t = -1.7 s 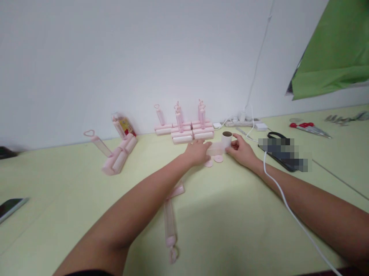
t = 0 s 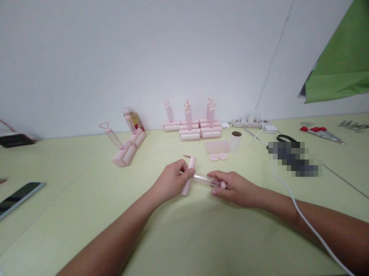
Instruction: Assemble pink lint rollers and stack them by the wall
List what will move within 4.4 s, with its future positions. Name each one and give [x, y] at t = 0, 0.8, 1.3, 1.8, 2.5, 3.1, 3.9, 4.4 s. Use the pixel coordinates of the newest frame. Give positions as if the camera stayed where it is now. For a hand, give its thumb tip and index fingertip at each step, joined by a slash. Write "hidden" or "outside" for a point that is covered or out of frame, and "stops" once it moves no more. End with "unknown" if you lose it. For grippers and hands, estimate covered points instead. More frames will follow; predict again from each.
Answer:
pink roller bracket: [189, 176] [197, 187] [187, 174] [190, 175] [177, 180] [177, 180] [177, 180] [189, 176]
clear pink roller handle: [205, 180] [213, 184] [212, 168] [208, 176] [212, 186] [203, 182] [216, 197] [241, 146]
pink heart-shaped handle cap: [223, 186] hidden hidden [224, 179] [220, 183] [230, 163] [237, 154] [237, 154]
left hand: [196, 170]/[188, 174] [204, 179]/[206, 182] [193, 169]/[192, 174] [188, 175]/[191, 168] [213, 192]/[210, 193] [209, 186]/[206, 179] [206, 176]/[203, 179] [190, 175]/[187, 169]
right hand: [213, 193]/[208, 182] [216, 191]/[214, 188] [219, 179]/[216, 172] [218, 184]/[214, 179] [215, 182]/[216, 189] [226, 165]/[228, 166] [223, 197]/[213, 184] [235, 150]/[241, 154]

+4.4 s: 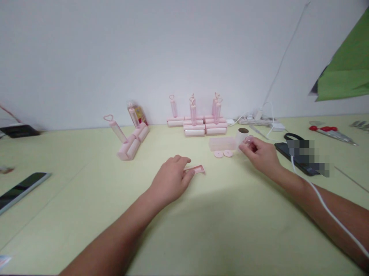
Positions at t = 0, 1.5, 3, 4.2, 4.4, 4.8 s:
round pink end cap: [219, 154] [217, 168] [224, 157] [220, 156] stops
pink roller bracket: [195, 170] [192, 164] [226, 151] stops
pink roller bracket: [126, 146] [126, 146] [126, 146] [126, 143] [133, 149] [194, 160]
clear pink roller handle with heart loop: [118, 131] [118, 131] [118, 131] [116, 131] [117, 135] [175, 144]
translucent pink roller cover: [133, 149] [133, 149] [133, 149] [133, 147] [143, 153] [205, 165]
left hand: [195, 170]/[192, 164] [184, 176]/[185, 165] [220, 163]/[218, 162] [133, 149]/[123, 152] [143, 153]/[139, 157] [194, 166]/[196, 165]
right hand: [241, 146]/[247, 151] [224, 195]/[216, 171] [225, 172]/[225, 164] [212, 191]/[205, 187] [202, 190]/[197, 185] [198, 168]/[196, 162]

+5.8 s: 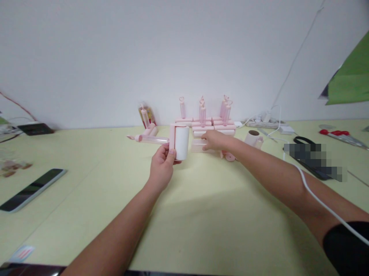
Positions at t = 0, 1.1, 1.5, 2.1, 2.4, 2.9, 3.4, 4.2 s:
pink roller bracket: [172, 141] [210, 168] [214, 170] [209, 163] [209, 163] [209, 160] [206, 181] [209, 189]
clear pink roller handle with heart loop: [153, 140] [196, 175] [193, 178] [189, 183] [189, 183] [191, 181] [186, 199] [195, 212]
white lint paper roll: [182, 143] [220, 168] [219, 176] [215, 171] [216, 172] [219, 167] [225, 155] [215, 172]
round pink end cap: hidden hidden hidden hidden hidden [213, 160] [223, 144] [202, 168]
left hand: [177, 149]/[176, 147] [211, 177]/[210, 174] [224, 171]/[219, 166] [224, 178]/[209, 163] [225, 183]/[209, 164] [225, 180]/[207, 162] [206, 161]/[196, 162] [203, 172]/[205, 164]
right hand: [204, 149]/[203, 141] [213, 177]/[212, 167] [211, 187]/[211, 179] [210, 183]/[210, 175] [210, 183]/[209, 174] [212, 177]/[213, 168] [220, 163]/[220, 156] [214, 183]/[209, 165]

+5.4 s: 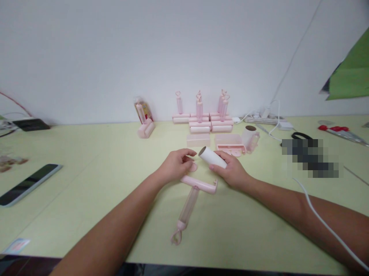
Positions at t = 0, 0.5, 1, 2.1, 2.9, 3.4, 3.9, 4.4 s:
white lint paper roll: [213, 159] [214, 156] [217, 153] [228, 151] [228, 151] [228, 151] [221, 156] [218, 158]
round pink end cap: [193, 167] [195, 166] [181, 143] [180, 142] [180, 142] [180, 142] [181, 146] [182, 149]
round pink end cap: hidden hidden hidden [213, 159] [212, 156] [205, 155] [182, 147] hidden
left hand: [192, 164]/[196, 156] [195, 171]/[194, 166] [182, 145]/[181, 146] [217, 164]/[217, 153] [213, 160]/[211, 150] [207, 157]/[209, 150] [181, 149]/[182, 151] [186, 155]/[182, 144]
right hand: [210, 167]/[210, 157] [211, 164]/[212, 157] [215, 159]/[214, 157] [225, 152]/[220, 150] [224, 152]/[220, 151] [222, 154]/[219, 151] [212, 163]/[216, 159] [210, 167]/[214, 159]

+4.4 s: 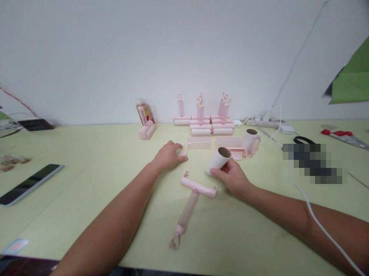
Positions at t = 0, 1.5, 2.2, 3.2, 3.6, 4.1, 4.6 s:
pink roller bracket: [198, 187] [198, 187] [198, 187] [198, 187] [198, 187] [198, 187] [204, 191]
white lint paper roll: [218, 162] [217, 161] [219, 157] [179, 136] stops
round pink end cap: [182, 151] hidden hidden [200, 153] stops
round pink end cap: hidden [203, 159] hidden [210, 158] [210, 159] [208, 157] [206, 154]
left hand: [187, 157]/[182, 146] [192, 155]/[198, 151] [212, 157]/[219, 143] [181, 135]/[175, 125] [208, 162]/[207, 162] [203, 161]/[203, 159] [208, 196]/[198, 192]
right hand: [211, 170]/[215, 163] [211, 170]/[215, 163] [211, 169]/[212, 160] [210, 175]/[207, 162] [211, 174]/[206, 163] [208, 174]/[204, 164] [211, 171]/[207, 167]

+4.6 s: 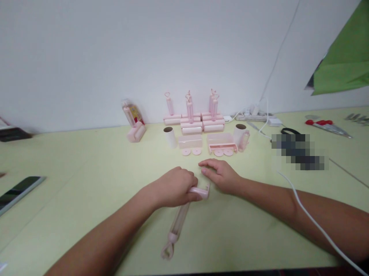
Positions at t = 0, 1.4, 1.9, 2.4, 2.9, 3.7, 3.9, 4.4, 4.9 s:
pink roller bracket: [197, 191] [180, 167] [189, 163] [199, 153] [198, 159] [198, 146] [198, 146] [199, 148] [199, 151]
clear pink roller handle with heart loop: [179, 219] [196, 167] [212, 145] [199, 167] [197, 177] [195, 181] stops
translucent pink roller cover: [190, 141] [190, 141] [190, 141] [190, 141] [190, 141] [198, 138] stops
left hand: [201, 195]/[190, 192] [186, 164]/[185, 161] [182, 163]/[184, 164] [196, 159]/[194, 157] [196, 158]/[194, 158] [195, 141]/[198, 138] [195, 144]/[199, 135] [198, 150]/[199, 138] [200, 163]/[200, 147]
right hand: [202, 170]/[198, 166] [203, 173]/[200, 167] [213, 154]/[212, 158] [207, 177]/[205, 176] [206, 188]/[205, 184] [204, 190]/[203, 185] stops

